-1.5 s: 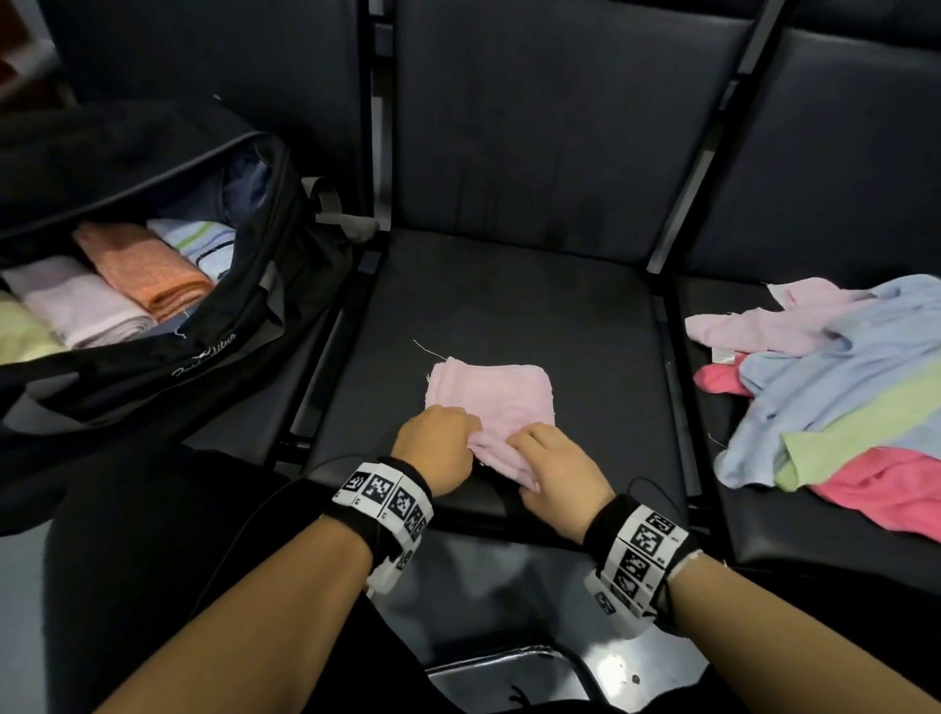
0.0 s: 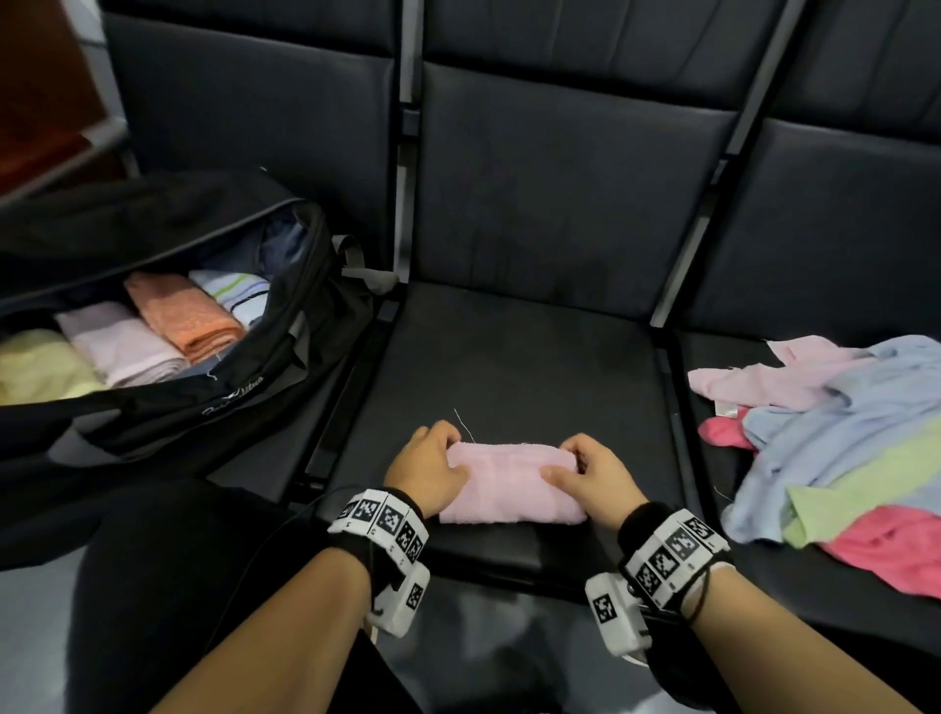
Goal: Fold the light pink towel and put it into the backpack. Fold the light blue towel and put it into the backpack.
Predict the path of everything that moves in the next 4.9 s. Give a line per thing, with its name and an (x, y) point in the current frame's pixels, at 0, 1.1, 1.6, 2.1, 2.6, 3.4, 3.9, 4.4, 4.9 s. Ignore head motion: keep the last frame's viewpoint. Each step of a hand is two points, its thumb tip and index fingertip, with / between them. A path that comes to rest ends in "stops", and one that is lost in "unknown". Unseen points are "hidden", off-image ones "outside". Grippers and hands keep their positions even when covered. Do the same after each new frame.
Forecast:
light pink towel: (510, 483) (297, 315) (233, 330) (236, 311) (239, 247) (292, 256) (281, 257) (268, 257) (268, 257)
black backpack: (176, 353) (176, 353) (176, 353) (73, 368) (90, 327) (166, 361) (165, 332) stops
left hand: (461, 469)/(460, 448) (290, 324)/(284, 290) (221, 329)/(217, 338) (206, 300)/(204, 301) (225, 257)/(223, 245) (277, 273)/(292, 258) (280, 232)/(280, 219) (617, 306)/(634, 299) (766, 456)/(779, 453)
right hand: (545, 473)/(559, 465) (310, 306)/(306, 293) (257, 306)/(253, 284) (293, 226)/(308, 196) (299, 127)/(276, 122) (308, 162)/(292, 154) (347, 205)/(342, 175) (708, 348)/(709, 313) (859, 474)/(834, 444)

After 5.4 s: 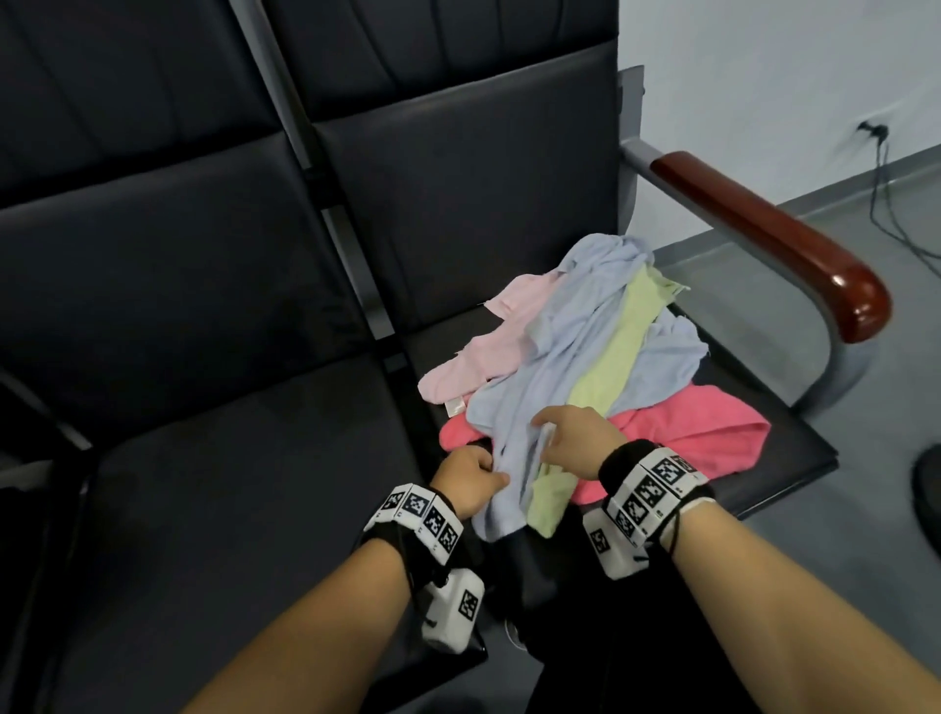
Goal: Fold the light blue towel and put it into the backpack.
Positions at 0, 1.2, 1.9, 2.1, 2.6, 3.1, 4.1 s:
light blue towel: (547, 368) (149, 658) outside outside outside outside outside
left hand: (502, 480)/(492, 483) outside outside outside outside outside outside
right hand: (553, 450)/(532, 429) (232, 640)/(201, 655) outside outside outside (201, 628)/(180, 653) (158, 705)/outside

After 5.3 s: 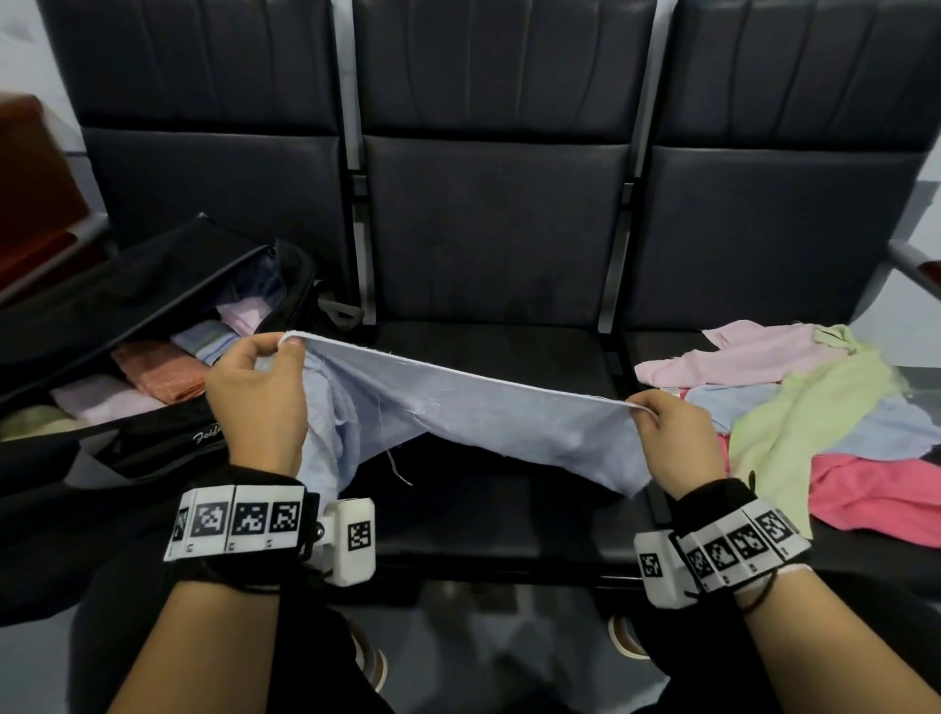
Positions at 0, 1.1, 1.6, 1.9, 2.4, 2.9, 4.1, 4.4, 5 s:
light blue towel: (448, 408) (480, 470) (480, 483) (477, 472) (431, 446) (428, 409) (472, 407) (493, 405) (482, 397)
left hand: (292, 331)/(297, 342) (472, 406)/(478, 391) (491, 420)/(498, 397) (455, 399)/(469, 390) (349, 343)/(366, 332) (274, 328)/(283, 312) (201, 242)/(225, 221) (321, 286)/(341, 273) (330, 394)/(346, 387)
right hand: (642, 407)/(627, 404) (482, 405)/(488, 419) (491, 396)/(489, 413) (480, 441)/(504, 455) (562, 489)/(567, 481) (609, 353)/(611, 355) (771, 230)/(768, 231) (657, 263)/(648, 267) (639, 404)/(636, 407)

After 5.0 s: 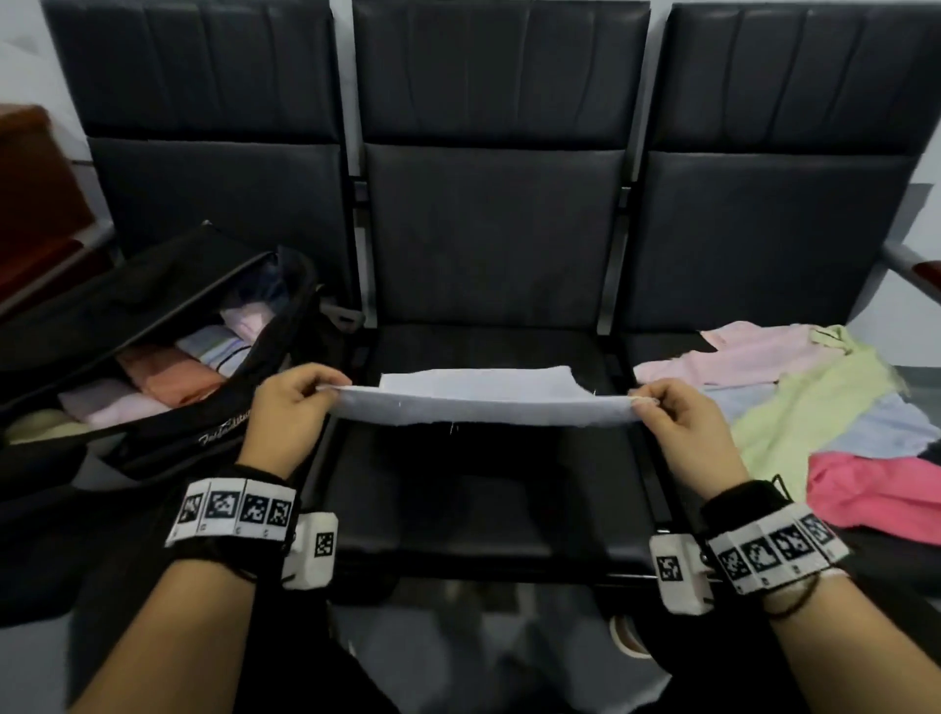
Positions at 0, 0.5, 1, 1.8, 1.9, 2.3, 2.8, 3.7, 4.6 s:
light blue towel: (482, 397) (488, 463) (492, 446) (490, 454) (492, 456) (512, 481) (451, 475) (441, 475) (444, 459)
left hand: (333, 396)/(349, 388) (346, 443)/(361, 438) (384, 384)/(392, 379) (386, 448)/(390, 435) (384, 458)/(386, 445) (399, 494)/(405, 480) (408, 455)/(417, 453) (386, 482)/(385, 448) (428, 493)/(439, 493)
right hand: (636, 403)/(634, 407) (620, 437)/(619, 441) (607, 404)/(605, 407) (584, 460)/(595, 458) (590, 466)/(609, 471) (616, 482)/(619, 483) (486, 458)/(472, 438) (475, 514)/(460, 504) (484, 525)/(462, 500)

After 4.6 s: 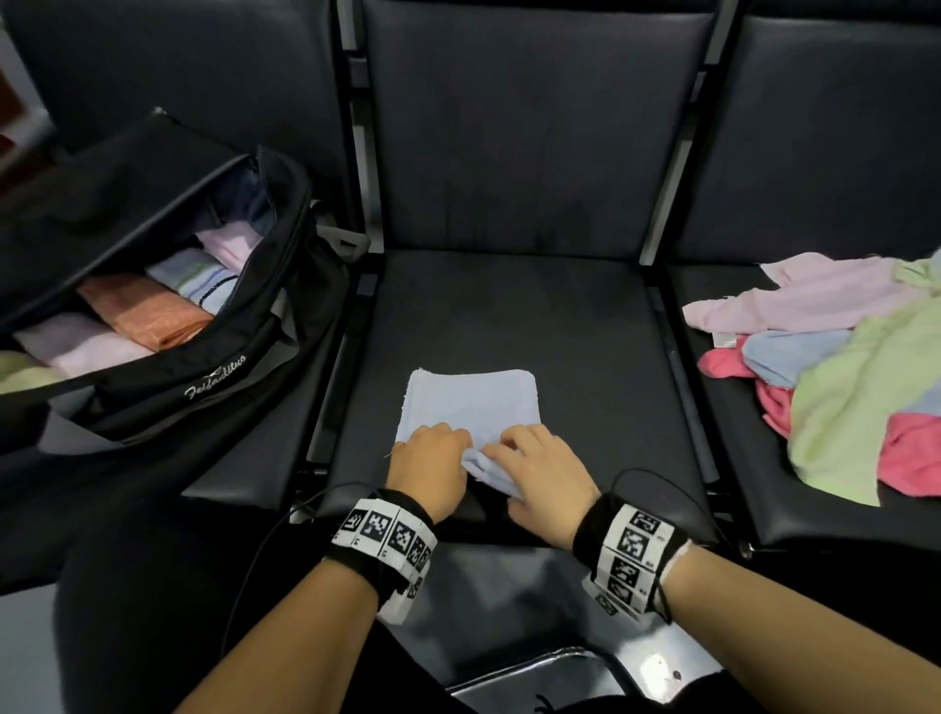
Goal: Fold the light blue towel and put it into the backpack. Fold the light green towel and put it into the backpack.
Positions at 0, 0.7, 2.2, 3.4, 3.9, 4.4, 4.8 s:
light blue towel: (470, 417) (496, 439) (429, 388) (248, 317) (205, 286) (197, 283) (197, 283)
light green striped towel: (860, 383) (860, 383) (860, 383) (860, 383) (860, 383) (860, 383) (890, 367)
left hand: (453, 454)/(465, 453) (434, 445)/(434, 439) (423, 370)/(416, 338) unknown
right hand: (519, 492)/(491, 463) (555, 438)/(549, 422) (396, 333)/(384, 285) (226, 279)/(216, 267) (274, 264)/(260, 247) (673, 340)/(664, 319) (841, 413)/(834, 386)

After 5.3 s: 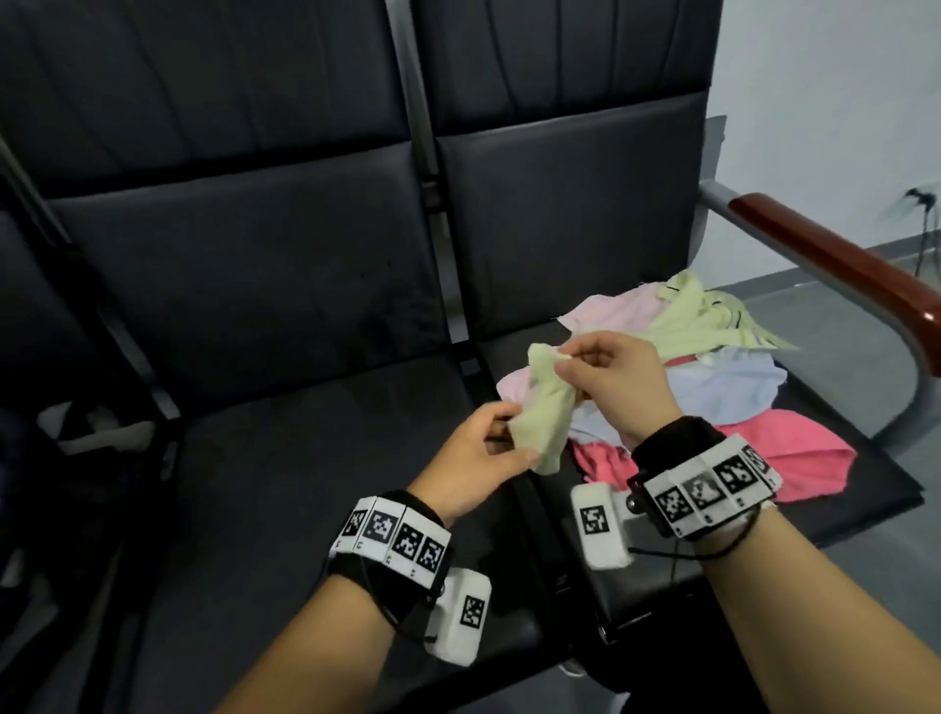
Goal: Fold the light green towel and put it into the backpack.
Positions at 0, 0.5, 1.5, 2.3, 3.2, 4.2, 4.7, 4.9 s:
light green striped towel: (632, 353) (539, 403) (472, 474) (313, 540) (367, 583) (268, 523) (304, 557) (298, 566)
left hand: (532, 456)/(528, 414) (289, 478)/(291, 467) (164, 607)/(163, 619) outside (245, 591)/(225, 600) outside (134, 546)/(149, 537) (151, 563)/(129, 538)
right hand: (559, 366)/(560, 359) (396, 460)/(366, 430) (174, 615)/(197, 630) (331, 506)/(310, 526) (224, 603)/(226, 605) (387, 485)/(367, 493) (295, 543)/(242, 545) (234, 590)/(206, 611)

